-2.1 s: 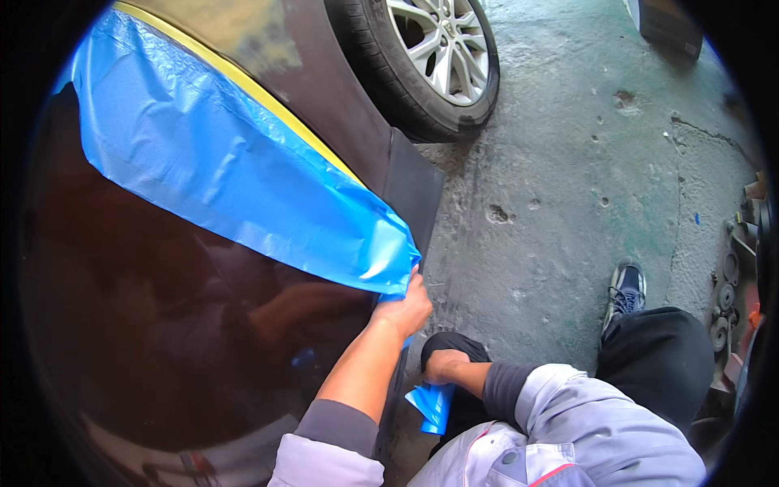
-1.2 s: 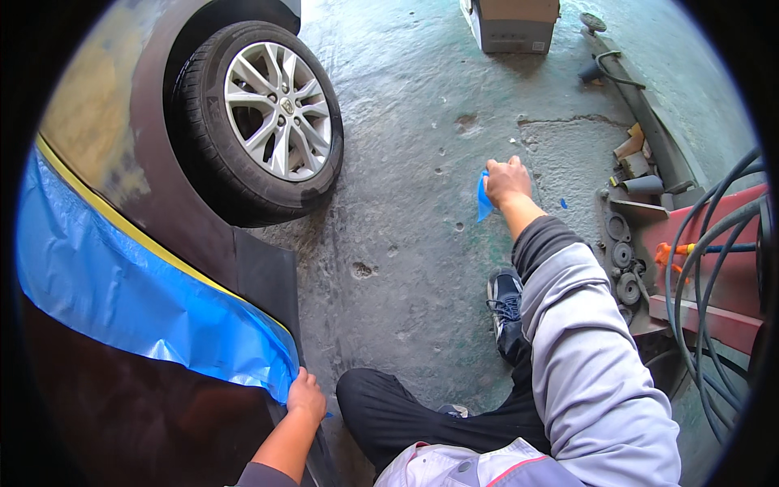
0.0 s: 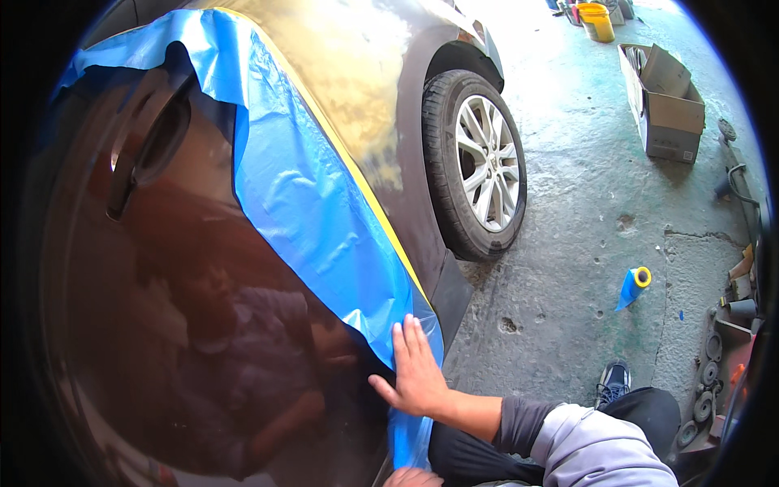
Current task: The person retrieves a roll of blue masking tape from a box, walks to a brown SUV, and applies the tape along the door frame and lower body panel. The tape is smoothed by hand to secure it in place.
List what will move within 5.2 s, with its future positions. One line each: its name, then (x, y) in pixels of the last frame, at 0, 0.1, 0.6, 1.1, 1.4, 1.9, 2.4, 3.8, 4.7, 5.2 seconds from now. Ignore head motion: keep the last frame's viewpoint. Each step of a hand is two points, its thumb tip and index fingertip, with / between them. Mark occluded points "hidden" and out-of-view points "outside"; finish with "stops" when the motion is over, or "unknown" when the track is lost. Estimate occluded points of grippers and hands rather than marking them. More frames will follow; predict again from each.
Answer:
blue plastic masking sheet with yellow tape edge: (304, 195) (304, 198) (305, 201) (297, 200) (310, 239) (304, 281) (293, 300) (280, 184) (164, 75) (96, 257)
left hand: outside/(436, 486) outside (376, 428)/(371, 421) (379, 369)/(361, 362) (330, 394)/(324, 393) (293, 436)/(284, 440) (236, 473)/(227, 469) outside (97, 141)/(103, 136) unknown
right hand: (372, 377)/(401, 324) (366, 394)/(386, 340) (382, 381)/(410, 335) (377, 431)/(365, 412) (371, 456)/(357, 444) (391, 434)/(386, 429) (395, 430)/(397, 425) outside unknown

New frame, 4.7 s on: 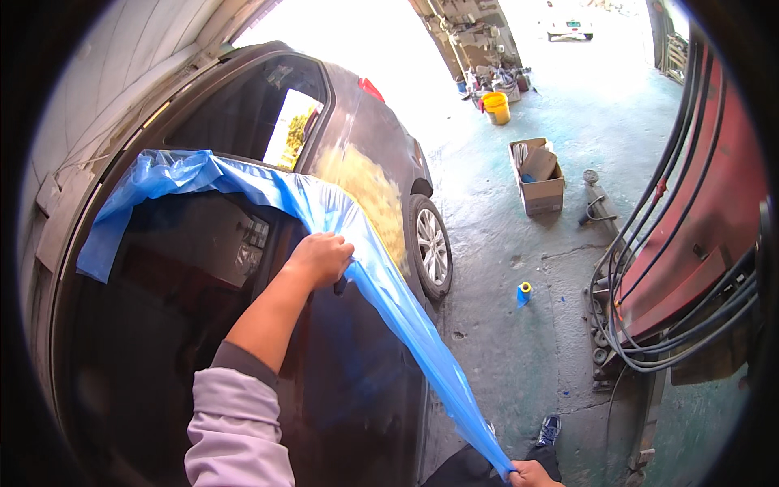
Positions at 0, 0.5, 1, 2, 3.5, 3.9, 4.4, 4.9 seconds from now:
blue plastic masking sheet with yellow tape edge: (347, 231) (328, 311) (326, 361) (325, 450) (260, 430) (232, 392) (219, 277) (169, 264)
left hand: (346, 261)/(340, 258) (281, 402)/(259, 395) (221, 443)/(223, 445) outside outside (178, 448)/(163, 436) (177, 229)/(158, 231) (86, 325)/(98, 327)
right hand: (510, 474)/(504, 473) outside/(501, 484) outside outside outside (445, 444)/(456, 419) (420, 411)/(426, 388) (404, 347)/(403, 332)

